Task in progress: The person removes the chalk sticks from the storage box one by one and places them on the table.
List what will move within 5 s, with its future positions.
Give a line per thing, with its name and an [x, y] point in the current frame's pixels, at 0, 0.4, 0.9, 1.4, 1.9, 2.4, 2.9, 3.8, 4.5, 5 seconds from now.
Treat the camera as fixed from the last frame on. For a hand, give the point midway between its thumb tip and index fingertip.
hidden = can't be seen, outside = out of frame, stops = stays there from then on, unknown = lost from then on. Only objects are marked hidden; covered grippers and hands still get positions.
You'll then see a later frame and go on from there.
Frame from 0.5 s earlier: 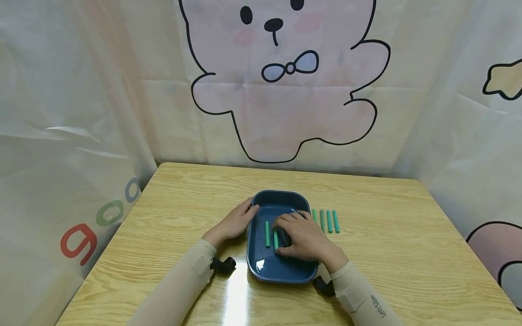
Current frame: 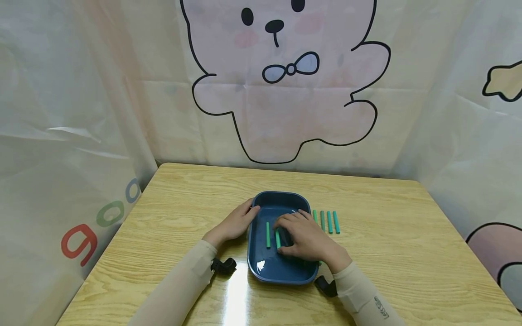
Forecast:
green chalk stick: [278, 239] [280, 238] [283, 237] [289, 237] [292, 237] [297, 235] [304, 234] [313, 235] [318, 234] [323, 235]
right hand: [278, 241] [280, 240] [283, 239] [289, 239] [293, 239] [299, 238] [306, 237] [315, 239] [321, 236] [324, 237]

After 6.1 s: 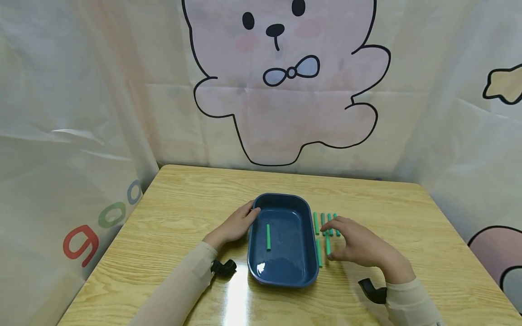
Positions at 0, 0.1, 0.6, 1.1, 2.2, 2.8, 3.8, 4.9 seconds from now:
green chalk stick: [328, 244] [328, 246] [328, 247] [327, 250] [326, 252] [326, 251] [320, 248] [321, 260]
right hand: [329, 246] [329, 247] [327, 250] [326, 254] [325, 259] [326, 258] [324, 256] [324, 250]

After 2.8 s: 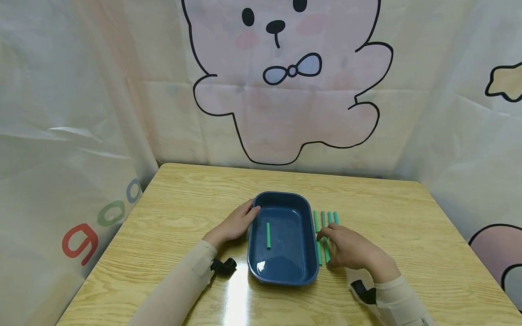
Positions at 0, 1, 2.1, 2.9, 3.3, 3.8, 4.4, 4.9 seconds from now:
green chalk stick: [327, 251] [320, 246] [320, 264] stops
right hand: [327, 257] [325, 255] [324, 250] [322, 241] [321, 234] [314, 230] [308, 232] [303, 234]

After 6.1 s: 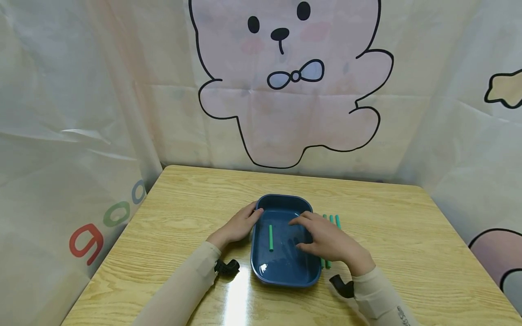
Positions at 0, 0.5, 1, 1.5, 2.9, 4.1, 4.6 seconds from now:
right hand: [296, 238] [289, 236] [282, 238] [277, 240] [270, 241] stops

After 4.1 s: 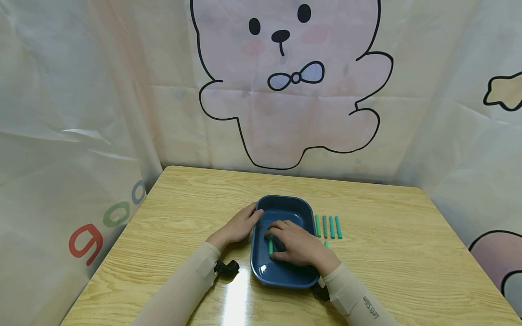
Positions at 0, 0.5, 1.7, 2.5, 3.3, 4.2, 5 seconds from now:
green chalk stick: [271, 244] [271, 244] [283, 241] [294, 239] [304, 236] [318, 234] [328, 237]
right hand: [270, 247] [270, 246] [281, 243] [293, 240] [305, 238] [318, 236] [329, 237]

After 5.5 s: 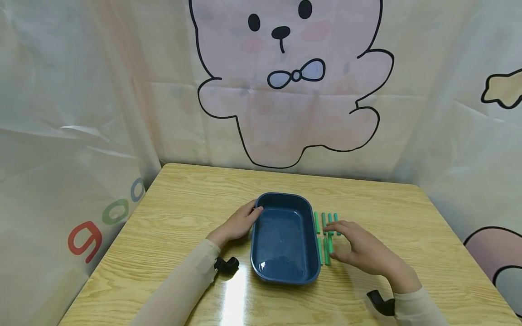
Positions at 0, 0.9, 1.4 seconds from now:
green chalk stick: [330, 243] [334, 249] [334, 252]
right hand: [331, 243] [334, 250] [335, 253]

